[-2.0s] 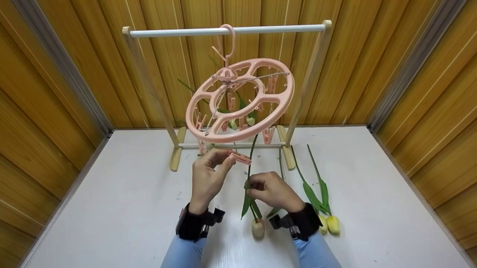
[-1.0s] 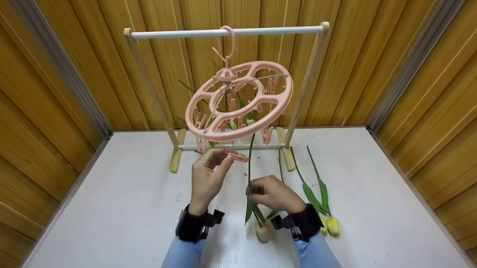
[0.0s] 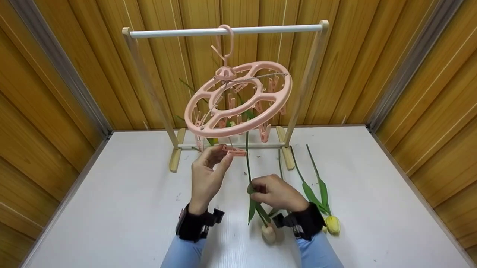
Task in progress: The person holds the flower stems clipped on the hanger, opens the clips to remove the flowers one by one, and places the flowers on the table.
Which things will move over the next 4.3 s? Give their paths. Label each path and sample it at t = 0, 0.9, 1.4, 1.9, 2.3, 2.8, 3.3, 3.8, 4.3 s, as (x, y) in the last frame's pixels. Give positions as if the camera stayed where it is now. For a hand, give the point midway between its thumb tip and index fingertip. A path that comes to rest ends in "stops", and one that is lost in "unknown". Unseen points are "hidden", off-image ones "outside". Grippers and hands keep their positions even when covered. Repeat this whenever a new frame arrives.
cream white tulip: (253, 195) (256, 192) (258, 190) (267, 186) (270, 185) (270, 185) stops
left hand: (234, 153) (231, 151) (229, 151) (229, 158) (230, 164) (237, 169) (242, 173) (243, 176) (245, 177)
right hand: (256, 199) (256, 190) (257, 188) (266, 180) (269, 178) (271, 179) (271, 177) (272, 177) (269, 184)

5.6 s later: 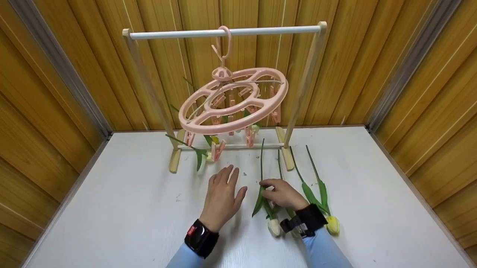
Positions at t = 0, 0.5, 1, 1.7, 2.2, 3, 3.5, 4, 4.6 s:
pale white tulip: (197, 150) (197, 150) (197, 150) (197, 150) (197, 150) (197, 150) (201, 154) (206, 165) (211, 175)
left hand: (246, 180) (246, 180) (244, 179) (218, 167) (199, 159) (196, 150) (197, 151) (203, 150) (212, 151)
right hand: (265, 190) (265, 191) (266, 191) (263, 189) (260, 183) (257, 178) (255, 179) (253, 179) (249, 181)

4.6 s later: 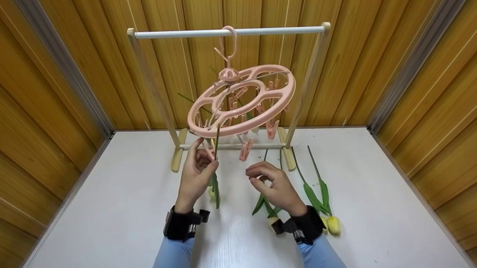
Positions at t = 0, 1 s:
pale white tulip: (215, 174) (230, 179)
left hand: (215, 151) (241, 160)

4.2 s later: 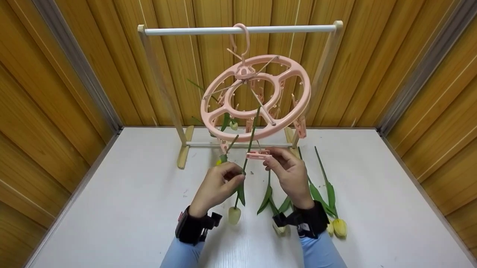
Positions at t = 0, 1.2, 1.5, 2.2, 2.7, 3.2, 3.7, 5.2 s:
pale white tulip: (242, 176) (247, 177) (246, 177) (246, 176) (245, 176) (244, 177) (243, 176) (226, 174)
left hand: (249, 180) (254, 180) (253, 180) (251, 181) (250, 182) (250, 182) (249, 182) (232, 178)

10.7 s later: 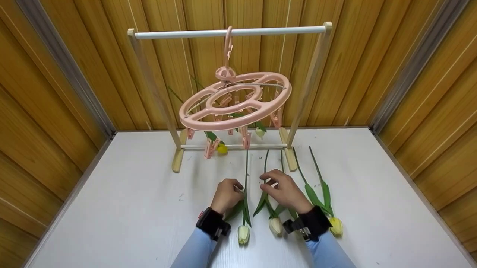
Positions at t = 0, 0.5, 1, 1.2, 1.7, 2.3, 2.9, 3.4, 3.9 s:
left hand: (246, 197) (247, 195) (248, 193) (247, 194) (244, 196) (234, 183) (204, 163) (194, 145) (196, 136)
right hand: (264, 184) (263, 186) (263, 186) (263, 186) (263, 186) (262, 186) (260, 185) (259, 180) (254, 168)

